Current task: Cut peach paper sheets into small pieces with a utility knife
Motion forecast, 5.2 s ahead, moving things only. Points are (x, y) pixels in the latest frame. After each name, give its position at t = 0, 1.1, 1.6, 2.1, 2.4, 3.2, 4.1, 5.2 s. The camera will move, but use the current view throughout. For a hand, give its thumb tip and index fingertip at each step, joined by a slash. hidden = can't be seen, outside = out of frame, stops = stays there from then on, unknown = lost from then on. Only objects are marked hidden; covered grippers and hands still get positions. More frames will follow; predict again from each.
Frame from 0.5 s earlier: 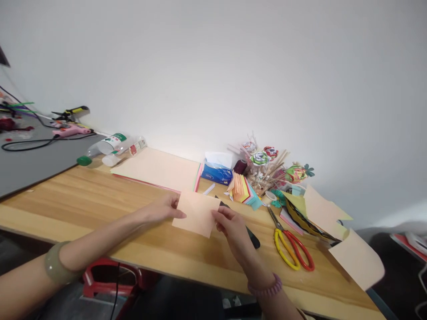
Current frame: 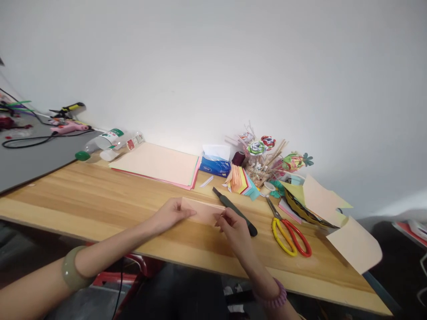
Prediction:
small peach paper sheets: (202, 212) (192, 264) (205, 221) (202, 210) (203, 209) (203, 223) (198, 240) (201, 245)
left hand: (200, 213)/(199, 218) (200, 235)/(210, 224) (199, 221)/(204, 221) (196, 210)/(193, 216) (193, 207)/(195, 212) (195, 215)/(195, 223) (183, 227)/(194, 214) (173, 256)/(186, 248)
right hand: (215, 215)/(218, 223) (217, 244)/(203, 249) (227, 245)/(211, 232) (217, 211)/(214, 207) (216, 211)/(212, 210) (220, 218)/(215, 223) (223, 245)/(207, 246) (227, 252)/(213, 247)

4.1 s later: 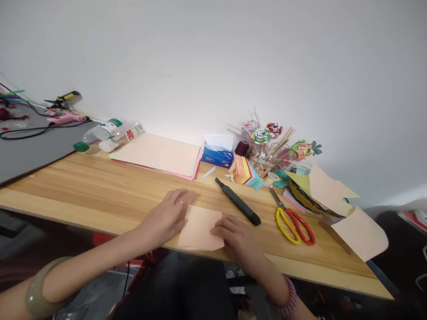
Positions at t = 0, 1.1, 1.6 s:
left hand: (186, 217)/(197, 203) (176, 244)/(190, 237) (179, 239)/(192, 230)

